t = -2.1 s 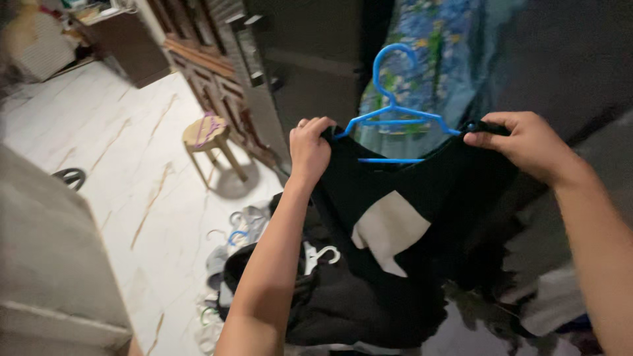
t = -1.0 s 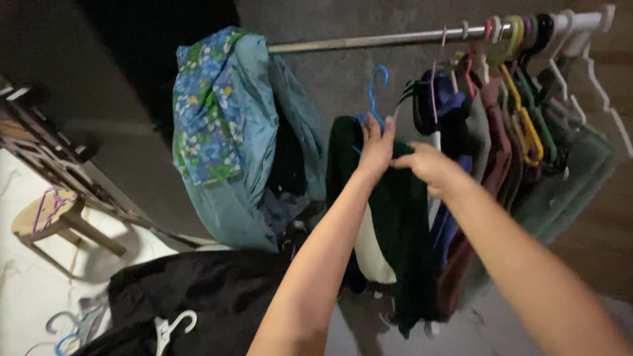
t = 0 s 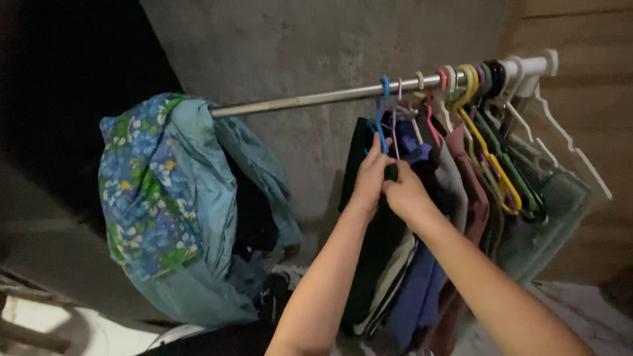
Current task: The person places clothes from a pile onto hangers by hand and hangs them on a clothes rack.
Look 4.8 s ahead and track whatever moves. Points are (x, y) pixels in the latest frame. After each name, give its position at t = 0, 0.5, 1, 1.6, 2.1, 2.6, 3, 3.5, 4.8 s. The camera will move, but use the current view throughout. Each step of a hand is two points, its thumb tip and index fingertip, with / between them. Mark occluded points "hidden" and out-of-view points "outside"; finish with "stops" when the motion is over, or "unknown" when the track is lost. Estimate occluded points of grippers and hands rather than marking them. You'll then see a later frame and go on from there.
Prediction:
dark green sweater on blue hanger: (381, 237) (397, 265) (425, 275) stops
black hoodie on white hanger: (223, 342) (223, 342) (223, 342) (223, 342) outside outside outside outside outside
left hand: (387, 155)/(379, 134) (387, 179)/(378, 163) (226, 296)/(244, 254) outside outside outside outside outside (34, 351)/(7, 329)
right hand: (385, 185)/(385, 167) (405, 223)/(422, 180) (263, 346)/(263, 296) outside outside outside outside outside (163, 321)/(190, 272)

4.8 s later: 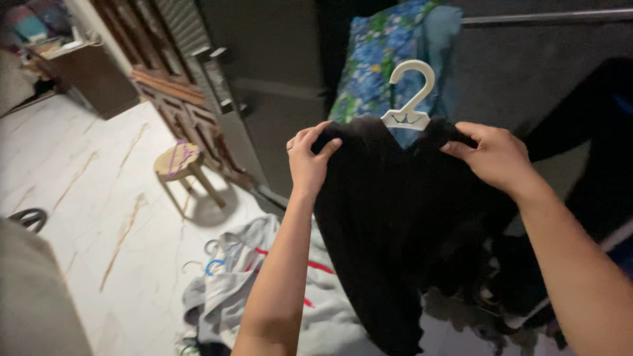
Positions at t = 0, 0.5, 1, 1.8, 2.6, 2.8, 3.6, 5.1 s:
black hoodie on white hanger: (405, 222) (529, 227) (576, 238) (538, 213) (609, 125) stops
left hand: (340, 143)/(328, 124) (539, 143)/(495, 106) outside/(601, 111) (609, 104)/(595, 100) (619, 93)/(598, 89) (620, 104)/(593, 97) (472, 170)/(455, 153) (232, 296)/(217, 305)
right hand: (440, 145)/(456, 124) (617, 140)/outside outside (614, 108)/(622, 104) outside outside (507, 175)/(505, 158) (253, 254)/(256, 250)

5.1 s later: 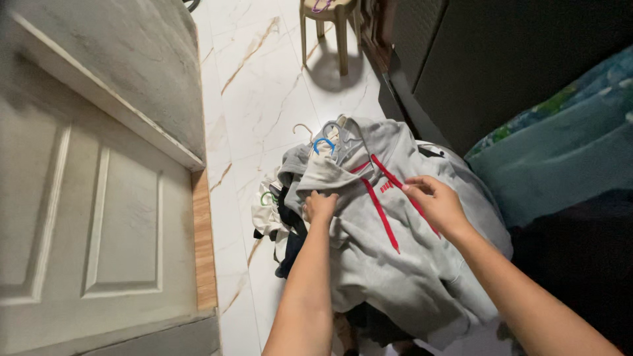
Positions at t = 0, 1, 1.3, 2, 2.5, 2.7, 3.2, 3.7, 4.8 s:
grey hoodie with red drawstrings on hanger: (396, 232) (409, 249) (431, 233) (476, 274) (607, 333) outside outside outside outside
left hand: (335, 198)/(316, 196) (315, 226)/(324, 217) (326, 161)/(323, 164) (472, 161)/(468, 138) outside outside outside outside outside
right hand: (407, 188)/(407, 184) (435, 154)/(434, 137) (530, 103)/(533, 89) outside outside outside unknown

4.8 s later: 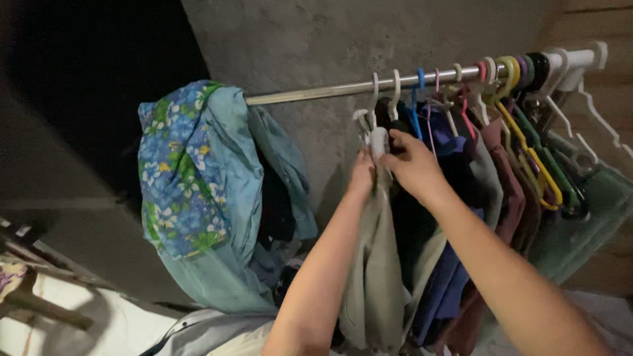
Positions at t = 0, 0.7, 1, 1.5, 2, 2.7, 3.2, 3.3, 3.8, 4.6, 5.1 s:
grey hoodie with red drawstrings on hanger: (378, 247) (376, 263) stops
cream top with checkered trim on blue hanger: (242, 344) (242, 344) (242, 344) (242, 344) (242, 344) outside outside outside outside outside outside
left hand: (369, 147)/(375, 148) (339, 220)/(344, 197) (294, 300)/(302, 257) outside outside outside outside outside outside outside outside
right hand: (382, 160)/(391, 135) (387, 236)/(379, 217) (348, 303)/(336, 281) outside outside outside outside outside outside outside outside

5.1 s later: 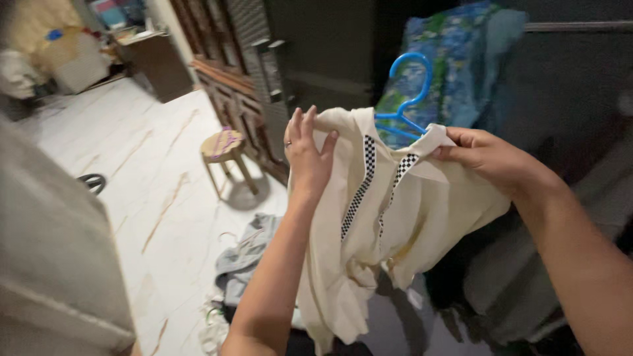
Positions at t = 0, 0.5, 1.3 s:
cream top with checkered trim on blue hanger: (376, 218) (493, 227) (514, 220)
left hand: (334, 134)/(312, 109) (498, 164)/(472, 133) (539, 126)/(555, 139)
right hand: (433, 151)/(418, 146) (610, 176)/(582, 154) (569, 121)/(565, 107)

